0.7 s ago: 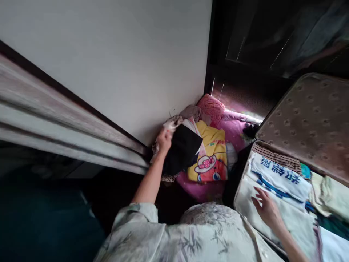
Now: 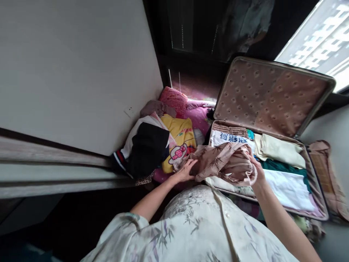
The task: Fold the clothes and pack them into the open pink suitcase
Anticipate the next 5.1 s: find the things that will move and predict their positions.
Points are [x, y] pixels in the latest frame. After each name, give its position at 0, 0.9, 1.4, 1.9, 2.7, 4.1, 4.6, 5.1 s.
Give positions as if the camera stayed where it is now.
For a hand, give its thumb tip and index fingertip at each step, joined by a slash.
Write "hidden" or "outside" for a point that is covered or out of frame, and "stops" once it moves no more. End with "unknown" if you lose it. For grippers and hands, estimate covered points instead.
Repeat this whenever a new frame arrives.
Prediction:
pink bamboo-print shirt: [224, 163] [240, 169] [245, 167] [224, 156] [236, 152] [339, 97] outside outside
left hand: [196, 178]/[199, 159] [232, 143]/[228, 148] [245, 127]/[242, 131] [241, 164]/[227, 154] [203, 149]/[204, 150] unknown

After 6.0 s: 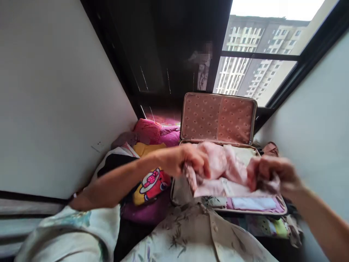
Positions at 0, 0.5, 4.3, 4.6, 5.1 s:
pink bamboo-print shirt: [224, 169] [209, 182] [218, 227] [203, 225] [201, 207]
left hand: [197, 180]/[187, 173] [194, 228]/[186, 217] outside outside [185, 220]/[185, 214]
right hand: [262, 183]/[270, 181] [232, 220]/[241, 221] unknown

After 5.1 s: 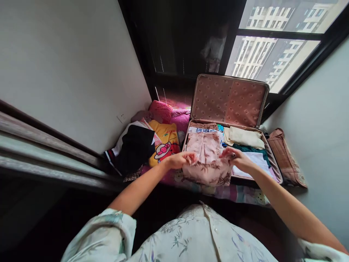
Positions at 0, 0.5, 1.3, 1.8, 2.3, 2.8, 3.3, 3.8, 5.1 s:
pink bamboo-print shirt: [206, 159] [202, 156] [204, 157] [205, 157] [205, 156] [207, 135] [204, 150] [203, 155] [223, 154]
right hand: [229, 163]/[224, 157] [218, 135]/[220, 130] [215, 147]/[216, 148] [216, 147]/[216, 148] [214, 146]/[216, 149] [222, 129]/[222, 129] [217, 148]/[220, 153] [220, 150]/[222, 154] [229, 150]/[229, 144]

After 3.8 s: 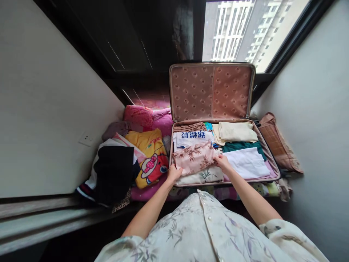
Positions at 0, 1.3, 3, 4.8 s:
pink bamboo-print shirt: [195, 159] [220, 150] [231, 150] [231, 150]
black folded garment: [113, 173] [113, 173] [123, 165] [181, 146]
left hand: [182, 168]/[179, 166] [220, 154]/[219, 144] [114, 166]/[104, 164] [149, 155]/[149, 148]
right hand: [213, 156]/[215, 159] [222, 151]/[221, 143] [209, 152]/[212, 145] unknown

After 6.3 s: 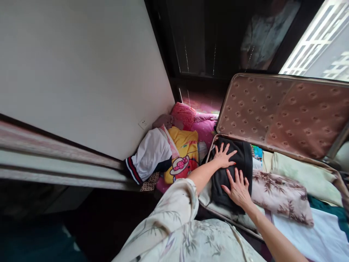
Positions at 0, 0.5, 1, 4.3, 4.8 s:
mauve garment: [165, 122] [165, 122] [165, 122] [304, 159] [328, 181]
right hand: [225, 182]/[229, 168] [210, 196]/[208, 179] [209, 203]/[207, 203] unknown

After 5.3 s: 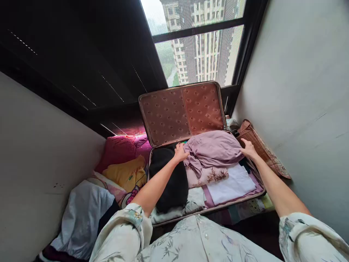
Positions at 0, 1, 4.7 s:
mauve garment: [214, 149] [216, 153] [173, 181]
white and navy jacket: [82, 220] [82, 220] [121, 170]
left hand: [190, 153]/[187, 145] [207, 157]/[204, 144] unknown
right hand: [239, 149]/[239, 139] [229, 151]/[231, 140] [115, 185]/[118, 154]

